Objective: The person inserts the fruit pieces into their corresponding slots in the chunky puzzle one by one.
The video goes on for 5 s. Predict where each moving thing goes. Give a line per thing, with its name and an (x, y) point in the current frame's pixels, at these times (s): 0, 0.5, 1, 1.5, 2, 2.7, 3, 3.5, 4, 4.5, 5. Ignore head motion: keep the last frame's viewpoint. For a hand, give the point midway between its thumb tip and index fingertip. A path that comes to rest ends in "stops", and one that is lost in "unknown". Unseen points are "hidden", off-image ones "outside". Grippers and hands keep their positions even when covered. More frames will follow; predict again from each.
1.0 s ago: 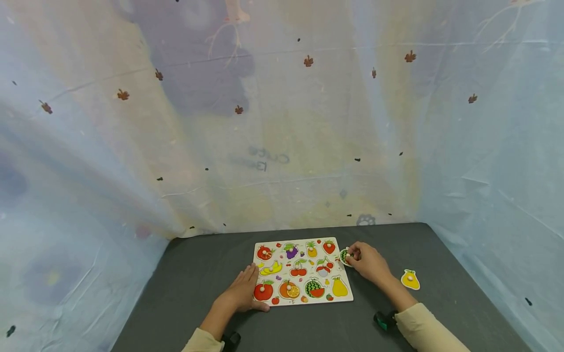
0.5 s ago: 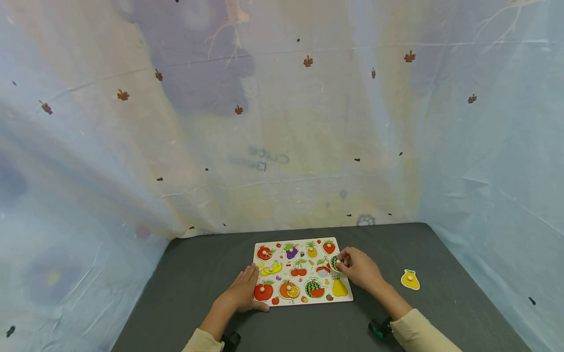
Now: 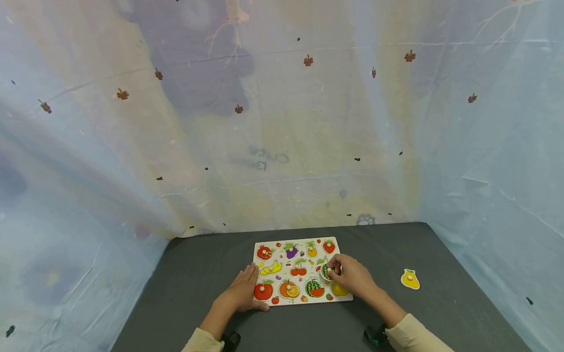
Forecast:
watermelon puzzle piece: (328, 272) (319, 282) (314, 287) stops
right hand: (326, 274) (316, 285) (311, 288) (309, 290) (308, 290) (316, 293) (322, 293) (335, 292) (363, 277) (389, 271) (399, 275)

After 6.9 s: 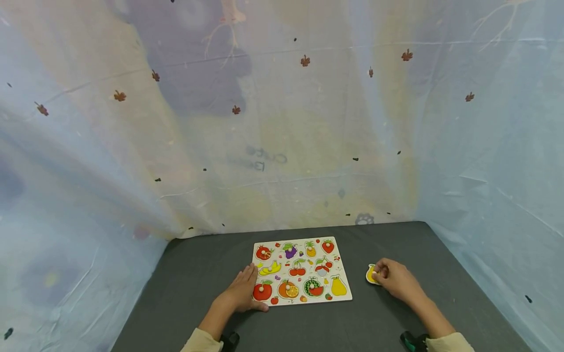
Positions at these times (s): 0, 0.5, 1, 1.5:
yellow pear puzzle piece: (373, 275) (357, 278) (346, 283) (339, 284)
right hand: (372, 277) (356, 280) (343, 286) (335, 286)

